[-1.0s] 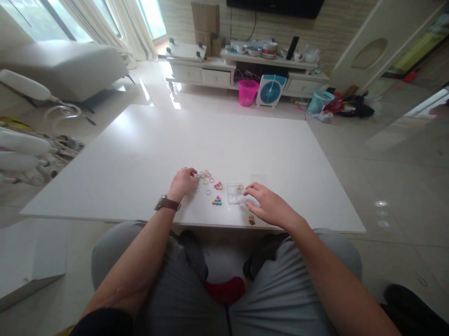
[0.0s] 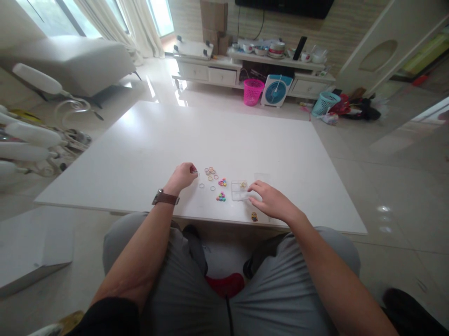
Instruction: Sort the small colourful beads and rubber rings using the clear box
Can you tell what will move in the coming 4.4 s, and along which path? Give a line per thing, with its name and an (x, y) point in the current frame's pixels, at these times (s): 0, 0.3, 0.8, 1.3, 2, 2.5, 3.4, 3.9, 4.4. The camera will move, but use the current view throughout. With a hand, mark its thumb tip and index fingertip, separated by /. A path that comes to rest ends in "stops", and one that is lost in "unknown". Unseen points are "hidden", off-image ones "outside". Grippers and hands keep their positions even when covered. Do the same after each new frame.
grey rubber ring: (197, 174) (208, 180) (230, 193) (237, 199) (238, 196) (246, 187) hidden hidden hidden
left hand: (195, 175)/(196, 175) (209, 182)/(210, 183) (228, 193)/(228, 195) (237, 200)/(236, 201) (242, 199)/(237, 196) (235, 195)/(233, 189) (209, 177)/(211, 176) (200, 186)/(202, 185) (207, 186)/(207, 188)
right hand: (252, 198)/(247, 194) (250, 198)/(246, 195) (247, 208)/(246, 207) (238, 201)/(238, 201) (239, 197)/(238, 197) (248, 187)/(246, 188) (249, 194)/(245, 195) stops

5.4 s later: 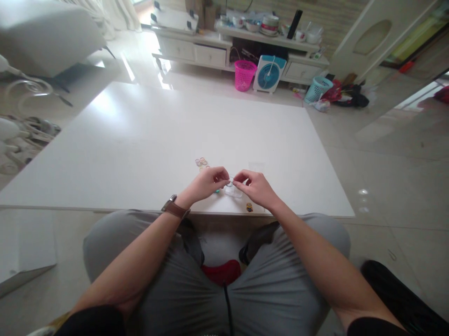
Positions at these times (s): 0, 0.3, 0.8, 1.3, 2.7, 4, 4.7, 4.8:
blue rubber ring: (231, 183) (232, 183) (241, 179) hidden hidden hidden hidden hidden
green rubber ring: (231, 183) (232, 183) (241, 179) hidden hidden hidden hidden hidden
left hand: (229, 182)/(227, 183) (232, 182)/(229, 182) (226, 176)/(226, 176) (212, 170)/(215, 170) (199, 166)/(200, 162) (193, 170)/(196, 167) (195, 173)/(195, 174) (193, 172)/(195, 173)
right hand: (234, 183)/(233, 184) (234, 184)/(232, 185) (243, 178)/(240, 180) (244, 181)/(240, 183) (244, 183)/(242, 183) stops

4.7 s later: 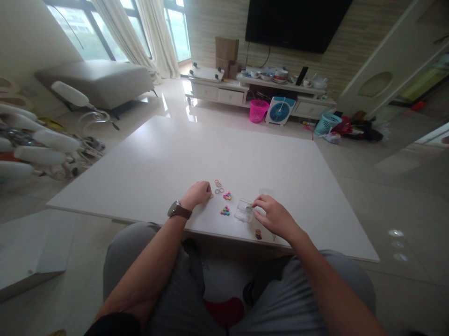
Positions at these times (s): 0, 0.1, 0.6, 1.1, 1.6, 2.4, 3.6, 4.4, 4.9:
yellow rubber ring: (211, 196) (212, 197) (211, 196) hidden hidden hidden (239, 205) (243, 203) (242, 201)
left hand: (208, 194)/(209, 195) (207, 192)/(208, 193) (211, 196)/(212, 193) (206, 196)/(207, 195) (207, 194)/(208, 198) (216, 195)/(214, 197) (238, 208)/(240, 207) (246, 204)/(240, 203) (243, 200)/(243, 203)
right hand: (255, 211)/(252, 210) (255, 211)/(252, 210) (254, 211)/(252, 211) (255, 212)/(251, 211) (254, 213)/(251, 212) (255, 212)/(251, 212) (241, 207)/(240, 208) (242, 202)/(242, 203) (242, 201)/(243, 201)

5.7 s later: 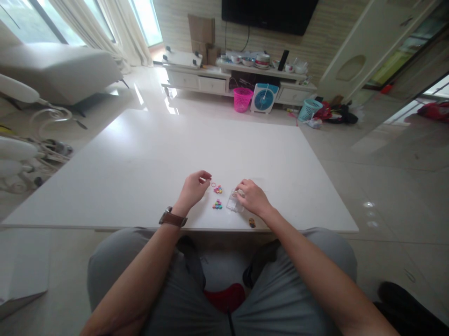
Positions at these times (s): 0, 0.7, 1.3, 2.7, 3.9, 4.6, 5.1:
pink rubber ring: (206, 177) (206, 178) (207, 180) hidden (233, 191) (233, 192) hidden
left hand: (210, 182)/(212, 180) (204, 181)/(207, 177) (208, 181)/(207, 182) (210, 183)/(209, 188) (236, 192)/(233, 199) (220, 184)/(221, 183) (212, 187)/(214, 185)

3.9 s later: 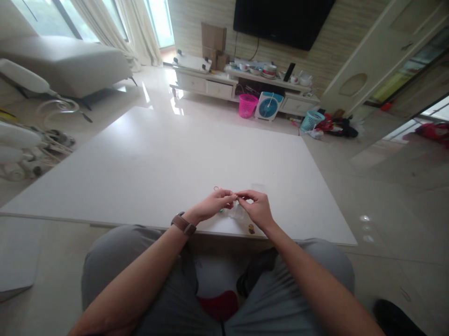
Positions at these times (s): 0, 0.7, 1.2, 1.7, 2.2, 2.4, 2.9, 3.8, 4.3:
left hand: (240, 197)/(235, 204) (223, 188)/(223, 187) (215, 190)/(217, 189) (211, 192)/(217, 193) (211, 191)/(216, 191) (211, 191)/(214, 193) (226, 192)/(227, 196) (218, 189)/(220, 189) (219, 197)/(226, 192)
right hand: (237, 197)/(233, 196) (235, 198)/(235, 200) (237, 199)/(235, 200) (239, 202)/(234, 200) (239, 206)/(235, 205) (240, 203)/(237, 204) (245, 199)/(240, 197) (236, 205)/(232, 202) (250, 198)/(247, 195)

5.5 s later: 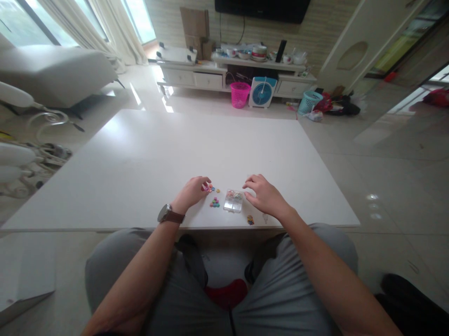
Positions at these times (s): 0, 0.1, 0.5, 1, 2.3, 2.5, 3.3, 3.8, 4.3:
pink bead: (215, 199) (215, 199) (216, 197) (211, 195) (208, 188) (209, 188) (226, 196) (227, 200) hidden
left hand: (209, 191)/(212, 186) (208, 191)/(211, 185) (211, 198)/(218, 201) (210, 198)/(216, 201) (206, 190)/(209, 190) (207, 192)/(211, 188) (228, 198)/(226, 190) (226, 194)/(224, 191) (217, 188)/(220, 189)
right hand: (245, 193)/(242, 191) (245, 193)/(242, 191) (244, 194)/(241, 193) (244, 195)/(242, 195) (234, 210)/(228, 206) (235, 208)/(229, 204) (230, 202)/(224, 198) (228, 202)/(226, 202) (229, 203)/(229, 203)

